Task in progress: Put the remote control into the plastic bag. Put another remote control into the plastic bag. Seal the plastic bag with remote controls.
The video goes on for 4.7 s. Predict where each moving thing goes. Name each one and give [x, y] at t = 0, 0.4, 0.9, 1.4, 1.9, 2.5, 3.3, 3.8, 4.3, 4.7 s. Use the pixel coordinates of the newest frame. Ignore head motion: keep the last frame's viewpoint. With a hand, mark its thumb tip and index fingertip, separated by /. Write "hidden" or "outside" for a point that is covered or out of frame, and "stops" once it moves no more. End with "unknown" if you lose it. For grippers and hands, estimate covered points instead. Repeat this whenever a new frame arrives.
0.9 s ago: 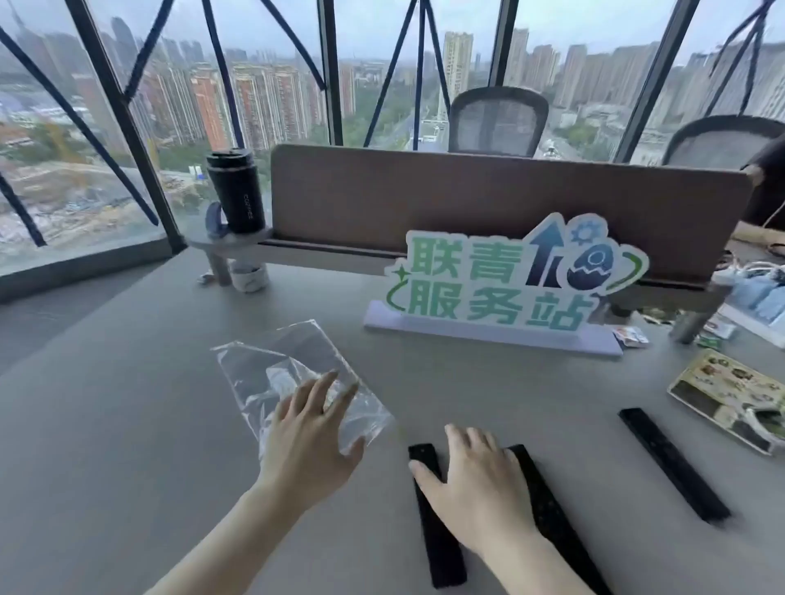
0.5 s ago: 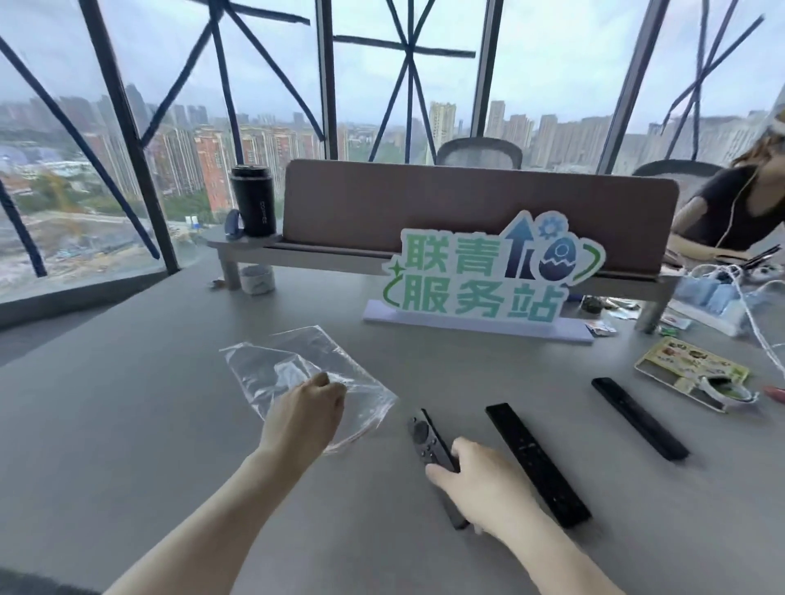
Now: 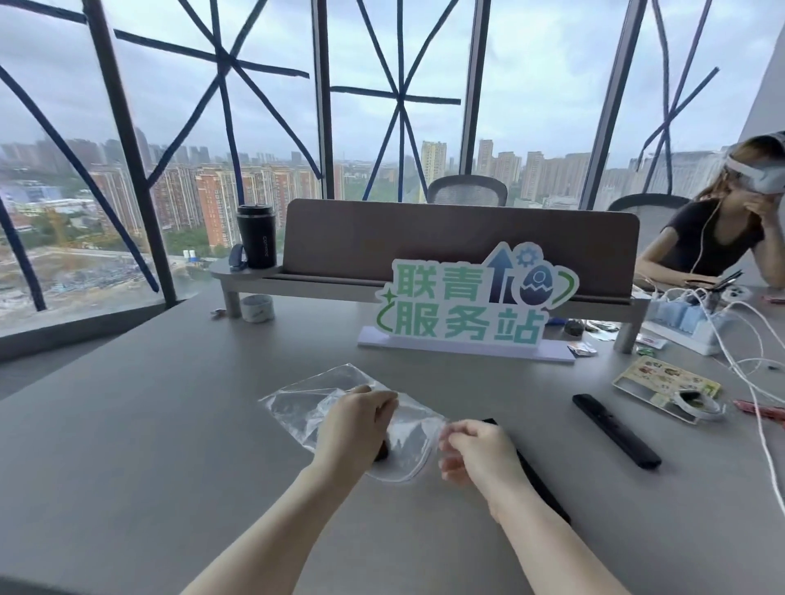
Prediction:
clear plastic zip bag: [353, 420] [358, 425] [353, 422] [402, 421] [394, 430] [387, 437] [424, 387] [497, 449] [521, 447] [529, 442]
long flat black remote: [530, 472] [520, 477] [394, 444] [390, 419] [427, 449] hidden hidden hidden hidden hidden
slim rounded black remote: [616, 431] [616, 431] [616, 431] [617, 431] [551, 465] [416, 440] hidden hidden hidden hidden
left hand: [391, 400]/[398, 405] [402, 421]/[411, 411] [397, 410]/[403, 405] [468, 402]/[472, 399] [440, 397]/[446, 396] [418, 445]/[422, 441] [363, 287]/[364, 282] [400, 339]/[402, 342] [462, 318]/[470, 324] [473, 311]/[480, 316]
right hand: [455, 441]/[440, 439] [511, 494]/[541, 499] [417, 448]/[413, 451] [627, 437]/[647, 446] [574, 466]/[564, 492] [454, 453]/[461, 429] [505, 288]/[497, 286] [585, 329]/[601, 353] [475, 318]/[476, 322] [488, 303]/[490, 312]

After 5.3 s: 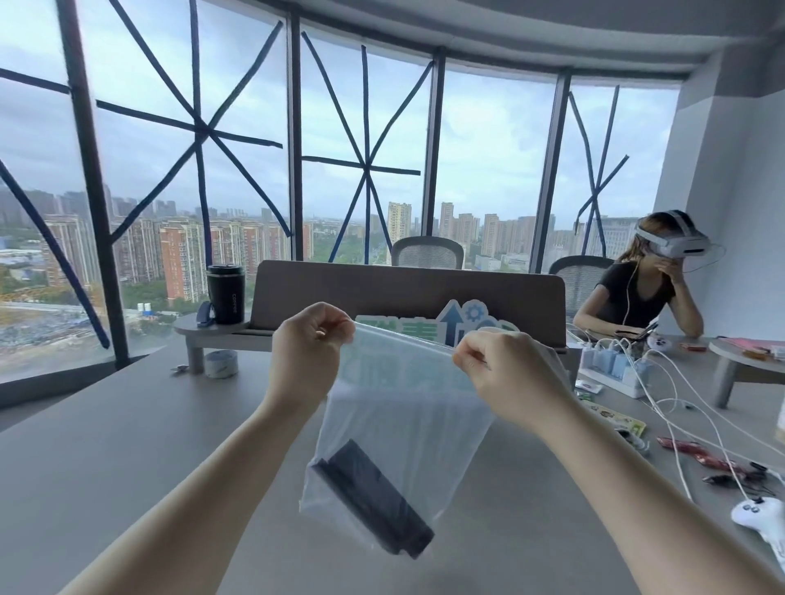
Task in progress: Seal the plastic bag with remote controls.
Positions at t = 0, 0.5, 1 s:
clear plastic zip bag: [395, 429] [361, 427] [291, 390]
left hand: [346, 328]/[352, 331] [290, 326]/[297, 331] [237, 315]/[242, 317]
right hand: [456, 348]/[460, 361] [435, 348]/[451, 364] [340, 311]/[348, 326]

